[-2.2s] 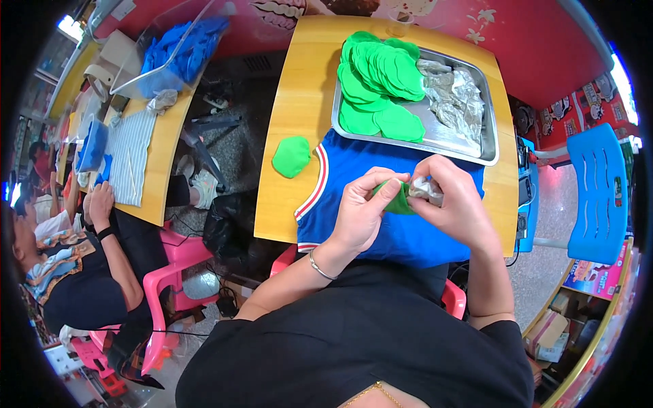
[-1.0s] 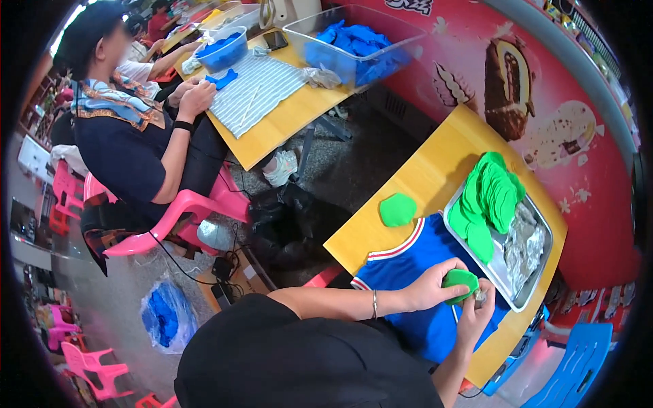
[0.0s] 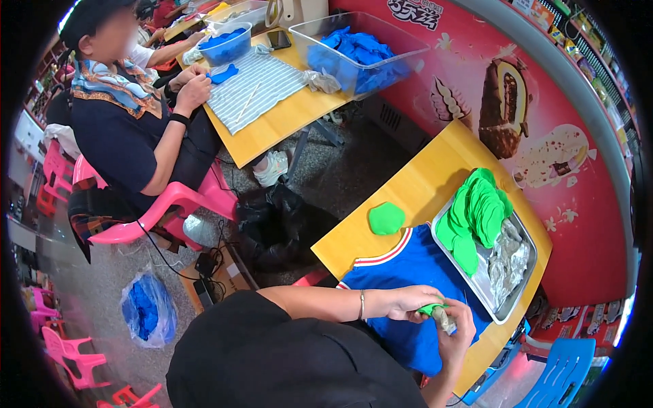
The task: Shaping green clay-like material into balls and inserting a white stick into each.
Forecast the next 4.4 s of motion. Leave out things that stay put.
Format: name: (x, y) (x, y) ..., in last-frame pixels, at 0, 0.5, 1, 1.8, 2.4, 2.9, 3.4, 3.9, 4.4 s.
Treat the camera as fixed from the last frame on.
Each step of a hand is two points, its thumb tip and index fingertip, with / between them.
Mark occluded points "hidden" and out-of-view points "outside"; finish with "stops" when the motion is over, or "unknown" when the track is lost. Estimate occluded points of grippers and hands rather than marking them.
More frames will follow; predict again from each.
left hand: (447, 293)/(447, 301) (436, 310)/(441, 309) (437, 310)/(443, 315) (438, 300)/(434, 301) (440, 299)/(438, 302) (438, 296)/(439, 297) (439, 297)/(439, 298) (438, 290)/(438, 292) (441, 309)/(446, 305)
right hand: (439, 314)/(451, 307) (439, 318)/(448, 316) (441, 327)/(449, 323) (431, 317)/(438, 312) (437, 310)/(444, 312) (441, 315)/(448, 313) (445, 313)/(454, 312) (439, 314)/(441, 311) (444, 308)/(450, 309)

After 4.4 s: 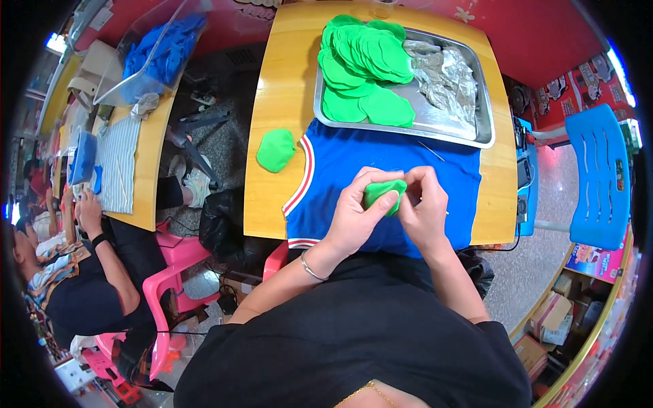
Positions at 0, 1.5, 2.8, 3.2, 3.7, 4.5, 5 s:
green fabric pouch: (385, 196) (392, 186) (387, 205) (381, 194) (377, 184) (358, 196) (362, 199)
crumpled silvery plastic film: hidden (420, 179) (415, 199) (399, 187) (397, 182) hidden hidden
left hand: (398, 193)/(401, 182) (398, 190)/(395, 176) (396, 204)/(392, 190) (379, 186)/(382, 183) (381, 179)/(385, 179) (352, 196)/(355, 191) (355, 202)/(358, 194)
right hand: (405, 184)/(411, 181) (417, 182)/(415, 178) (414, 203)/(416, 194) (411, 190)/(406, 181) (398, 184)/(401, 178) (373, 196)/(376, 192) (372, 200)/(376, 184)

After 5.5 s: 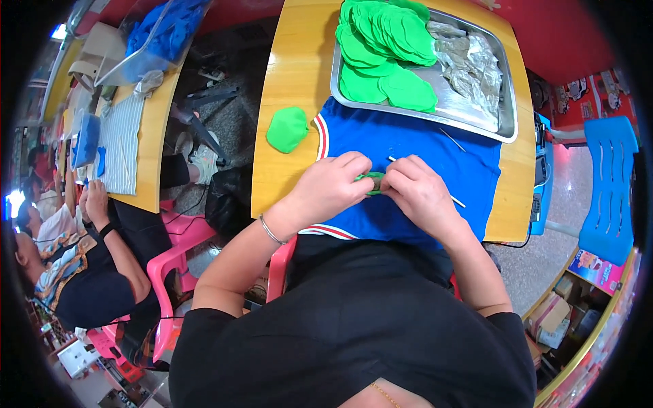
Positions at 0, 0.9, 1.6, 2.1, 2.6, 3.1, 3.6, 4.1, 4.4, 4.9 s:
green fabric pouch: (372, 184) (377, 186) (371, 181) (376, 186) (384, 188) (388, 192) (376, 201) stops
left hand: (366, 189)/(365, 181) (370, 193)/(368, 186) (361, 184)/(361, 174) (371, 192)/(368, 186) (376, 197)/(376, 188) (378, 202)/(373, 195) (373, 147)/(359, 120) (299, 91)/(272, 76) (288, 91)/(273, 82) (280, 91)/(277, 89)
right hand: (393, 188)/(396, 184) (394, 195)/(397, 193) (387, 191)/(384, 181) (390, 194)/(386, 181) (394, 197)/(395, 183) (398, 201)/(403, 193) (395, 207)/(397, 200) (389, 209)/(394, 203) (384, 208)/(394, 200) (381, 206)/(394, 198)

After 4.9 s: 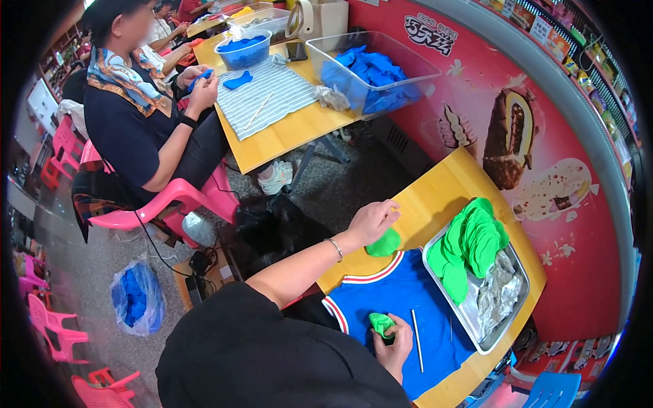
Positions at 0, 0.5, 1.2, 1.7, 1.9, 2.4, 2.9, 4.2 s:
green fabric pouch: (382, 324) (378, 323) (379, 324) (375, 322) (379, 325) (379, 325) (378, 323) (427, 317)
left hand: (399, 211)/(397, 206) (401, 207)/(406, 203) (403, 182)/(415, 178) (406, 213)/(414, 211) (409, 218)/(416, 216) (324, 70)/(284, 51) (384, 136)/(349, 92) (422, 314)/(434, 303)
right hand: (378, 328)/(392, 330) (377, 327)/(391, 330) (377, 330)/(391, 332) (376, 329)/(390, 331) (377, 330)/(391, 331) (377, 330)/(391, 332) (378, 328)/(392, 330) (419, 328)/(441, 324)

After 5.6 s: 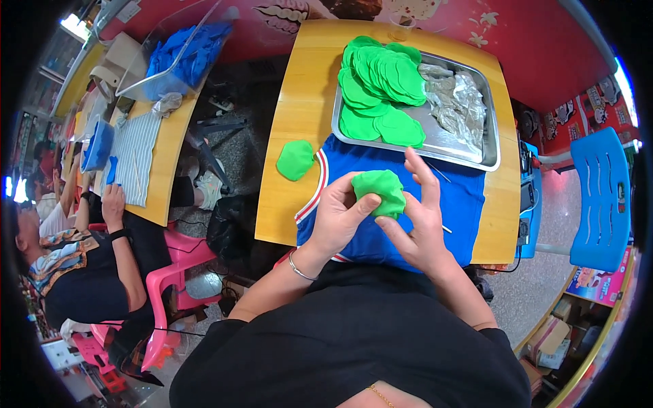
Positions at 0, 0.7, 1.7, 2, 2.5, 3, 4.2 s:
green fabric pouch: (380, 192) (357, 195) (383, 200) (379, 200) (376, 198) (368, 202) (416, 203)
left hand: (376, 194)/(381, 176) (352, 188)/(359, 176) (381, 192)/(384, 187) (380, 190)/(383, 180) (382, 194)/(388, 182) (375, 188)/(376, 193) (261, 140)/(239, 133)
right hand: (381, 218)/(388, 188) (427, 196)/(433, 182) (390, 219)/(401, 202) (390, 217)/(399, 197) (374, 224)/(387, 201) (381, 221)/(396, 211) (434, 202)/(429, 203)

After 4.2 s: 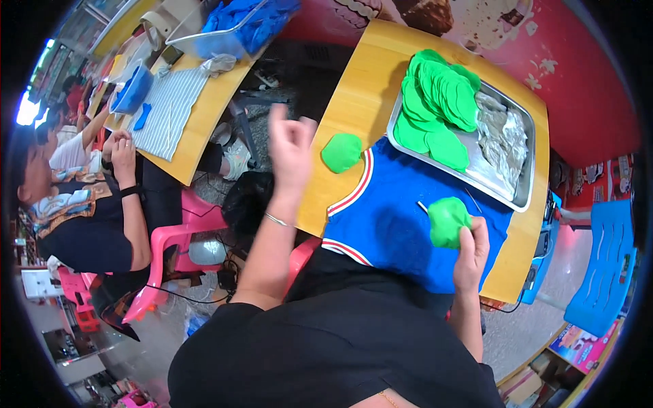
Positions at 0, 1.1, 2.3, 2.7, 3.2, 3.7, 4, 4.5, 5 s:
green fabric pouch: (448, 222) (445, 214) (455, 230) (447, 228) (440, 227) (438, 232) (438, 234) (435, 239) (432, 240)
left hand: (310, 124)/(288, 111) (436, 219)/(444, 198) (297, 164)/(306, 164) (287, 205)/(293, 203) (286, 218)/(291, 216) (286, 219)/(291, 216) (286, 217)/(289, 216) (187, 185)/(200, 181) (186, 184)/(193, 183)
right hand: (464, 225)/(460, 225) (459, 204)/(460, 210) (466, 213)/(471, 209) (455, 211)/(462, 205) (448, 211)/(454, 206) (447, 214)/(452, 211) (446, 217)/(452, 214) (441, 225)/(450, 220) (436, 227)/(445, 221)

